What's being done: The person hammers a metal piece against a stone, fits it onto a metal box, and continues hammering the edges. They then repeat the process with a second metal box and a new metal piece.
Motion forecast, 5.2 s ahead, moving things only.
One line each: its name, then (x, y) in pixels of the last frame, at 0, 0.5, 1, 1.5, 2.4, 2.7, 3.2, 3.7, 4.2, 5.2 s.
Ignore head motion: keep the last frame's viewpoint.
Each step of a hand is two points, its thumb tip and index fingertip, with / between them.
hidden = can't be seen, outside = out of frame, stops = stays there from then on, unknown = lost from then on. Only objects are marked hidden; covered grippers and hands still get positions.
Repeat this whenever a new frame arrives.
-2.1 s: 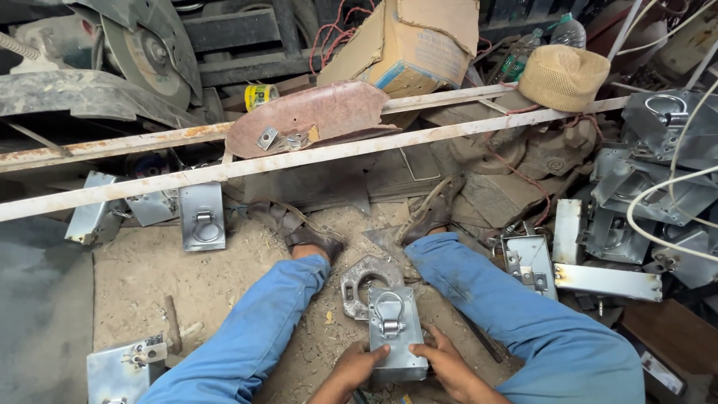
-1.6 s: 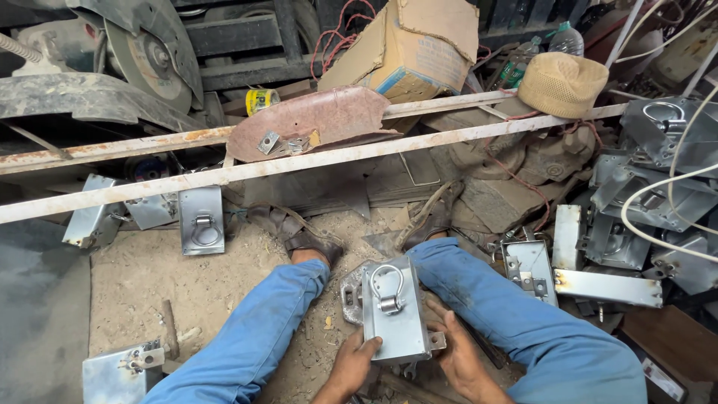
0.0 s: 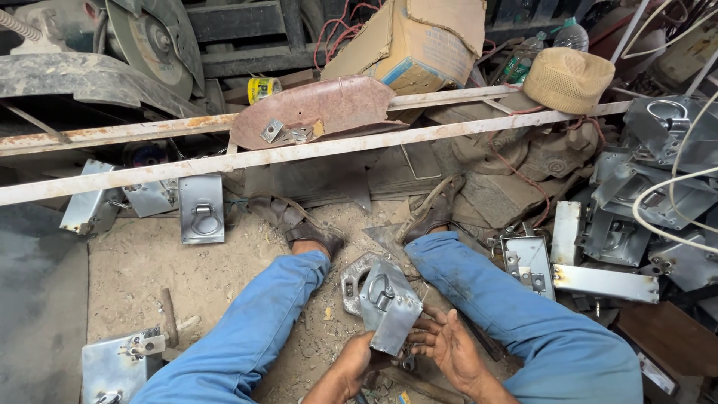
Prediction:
metal latch box with ring handle: (389, 307) (392, 291) (405, 294) (397, 297) (401, 298) (394, 303) (395, 305) (395, 304) (408, 317) (430, 307)
right hand: (455, 308)/(418, 307) (452, 313)/(432, 305) (433, 336)/(460, 306) (442, 343)/(453, 310) (430, 350)/(433, 308) (425, 358)/(432, 310) (419, 361)/(432, 311) (417, 362)/(427, 315) (470, 349)/(432, 309) (449, 312)/(437, 305)

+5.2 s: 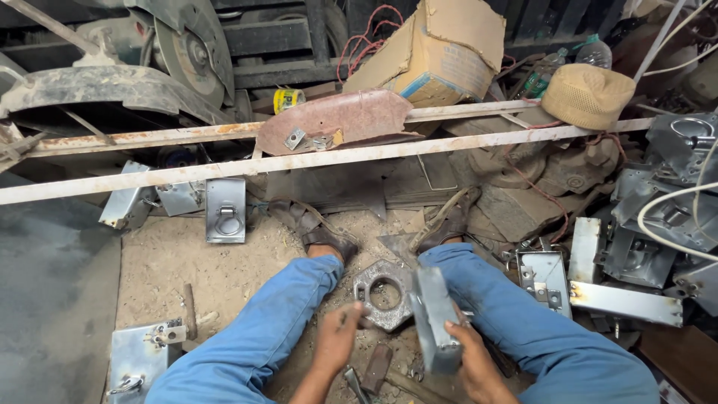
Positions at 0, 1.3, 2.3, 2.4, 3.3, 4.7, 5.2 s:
metal latch box with ring handle: (435, 319) (625, 364) hidden hidden hidden hidden hidden
metal latch box with ring handle: (226, 210) (226, 210) (226, 210) (226, 210) (226, 210) (226, 210) (225, 224)
left hand: (359, 303)/(370, 312) (345, 303)/(356, 305) (347, 308)/(349, 303) (346, 309)/(349, 305) (342, 304)/(348, 304) (262, 255)/(251, 238) (266, 251)/(253, 245)
right hand: (455, 324)/(444, 317) (582, 324)/(564, 309) (580, 356)/(600, 350) (583, 356)/(604, 350) (611, 388)/(639, 372) (572, 395)/(586, 376) (573, 396)/(587, 376)

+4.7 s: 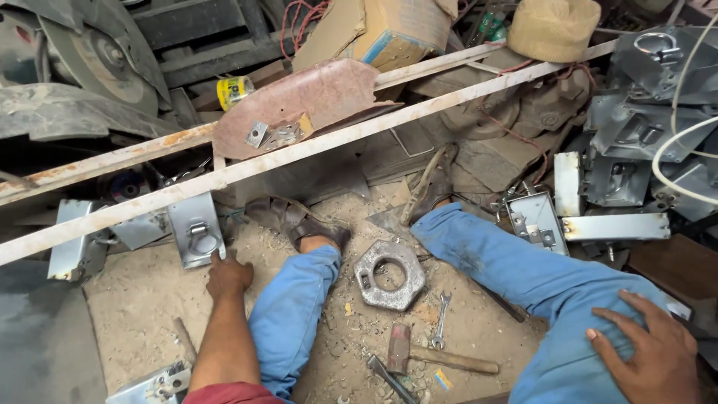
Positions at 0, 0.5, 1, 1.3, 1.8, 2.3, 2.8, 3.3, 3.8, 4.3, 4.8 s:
metal latch box with ring handle: (196, 230) (198, 242) (191, 236) (214, 258) (271, 238) (413, 284) (411, 266) (409, 271) (409, 283) (408, 272) (402, 276)
ball-peen hammer with dark handle: (504, 304) (504, 304) (504, 304) (504, 304) (504, 304) (504, 304) (504, 304) (504, 304) (504, 304) (518, 312) (490, 300)
left hand: (249, 266)/(232, 250) (251, 259)/(234, 256) (206, 266)/(201, 263) (170, 252)/(170, 249) (236, 241)/(242, 233) (392, 262)/(400, 255) (424, 254)/(405, 231) (395, 289)/(401, 234) (398, 297)/(405, 268) (406, 297)/(405, 249) (414, 291)/(399, 241)
right hand: (590, 333)/(599, 313) (593, 336)/(602, 313) (590, 332)/(598, 311) (592, 327)/(598, 305) (595, 327)/(602, 306) (585, 330)/(592, 309) (580, 331)/(587, 308) (455, 344)/(453, 323) (468, 309)/(473, 297) (490, 286)/(494, 285) (492, 281)/(499, 278)

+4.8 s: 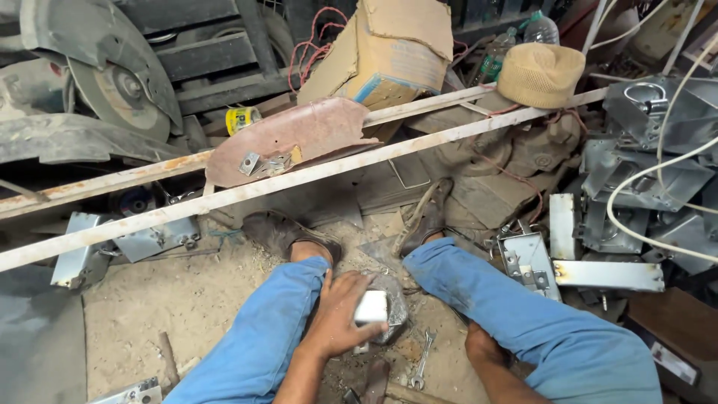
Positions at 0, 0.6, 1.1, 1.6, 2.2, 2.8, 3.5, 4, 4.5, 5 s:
ball-peen hammer with dark handle: (473, 339) (440, 323) (504, 261) (553, 250) (555, 253) (546, 251) (539, 249) stops
left hand: (381, 326)/(370, 274) (364, 294)/(356, 284) stops
right hand: (478, 319)/(486, 315) (445, 336)/(450, 331) (506, 265)/(501, 256) (551, 264)/(549, 263) (551, 262)/(549, 266) (543, 258)/(540, 262) (533, 258)/(530, 259) stops

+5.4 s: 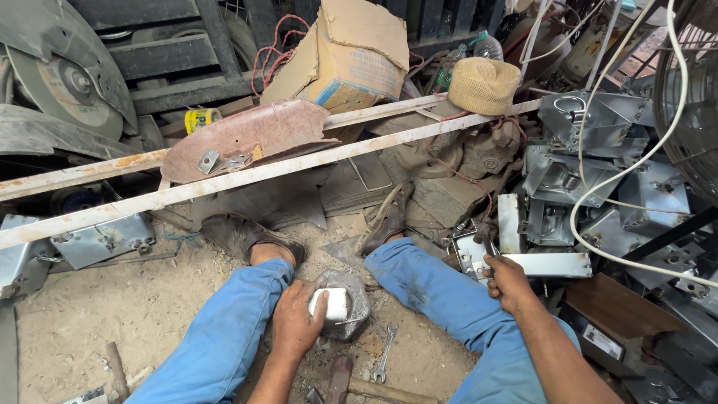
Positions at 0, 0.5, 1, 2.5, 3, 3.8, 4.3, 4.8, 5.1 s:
ball-peen hammer with dark handle: (489, 249) (497, 243) (505, 246) (503, 243) (502, 243) (436, 294) (414, 319) (387, 333) (416, 311)
left hand: (324, 294)/(318, 285) (325, 295)/(318, 287) (325, 298)/(319, 289) (325, 293)/(318, 284) (324, 294)/(318, 285) (333, 279)/(318, 298) (339, 277)/(332, 283) (333, 280)/(328, 278) (334, 279)/(328, 276)
right hand: (486, 257)/(485, 259) (495, 254)/(496, 250) (504, 255)/(503, 261) (497, 257)/(496, 256) (497, 257)/(496, 255) (453, 339)/(445, 310) (424, 352)/(423, 324) (416, 364)/(407, 331) (441, 354)/(436, 326)

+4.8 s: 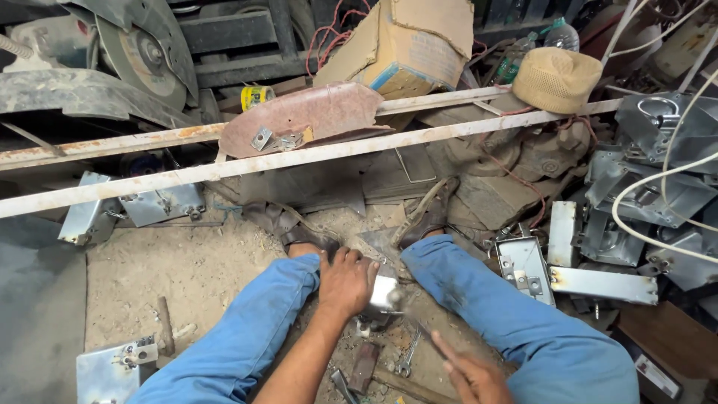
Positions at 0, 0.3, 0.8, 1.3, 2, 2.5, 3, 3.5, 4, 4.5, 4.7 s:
ball-peen hammer with dark handle: (424, 327) (457, 309) (456, 309) (454, 300) (422, 312) (431, 303) (420, 308) (441, 305) (451, 300) (434, 328) (449, 321)
left hand: (376, 266)/(370, 264) (376, 265)/(370, 262) (379, 268)/(370, 266) (377, 270)/(369, 270) (376, 271)/(370, 270) (379, 271)/(371, 271) (380, 273)/(372, 274) (382, 274)/(374, 268) (390, 277)/(379, 282) stops
right hand: (451, 361)/(445, 327) (478, 356)/(476, 327) (474, 354)/(473, 327) (472, 347)/(470, 318) (443, 351)/(436, 319) (453, 332)/(449, 299) (443, 343)/(435, 312) (452, 347)/(454, 316) (468, 345)/(469, 315) (455, 365)/(450, 337) (468, 367)/(466, 340)

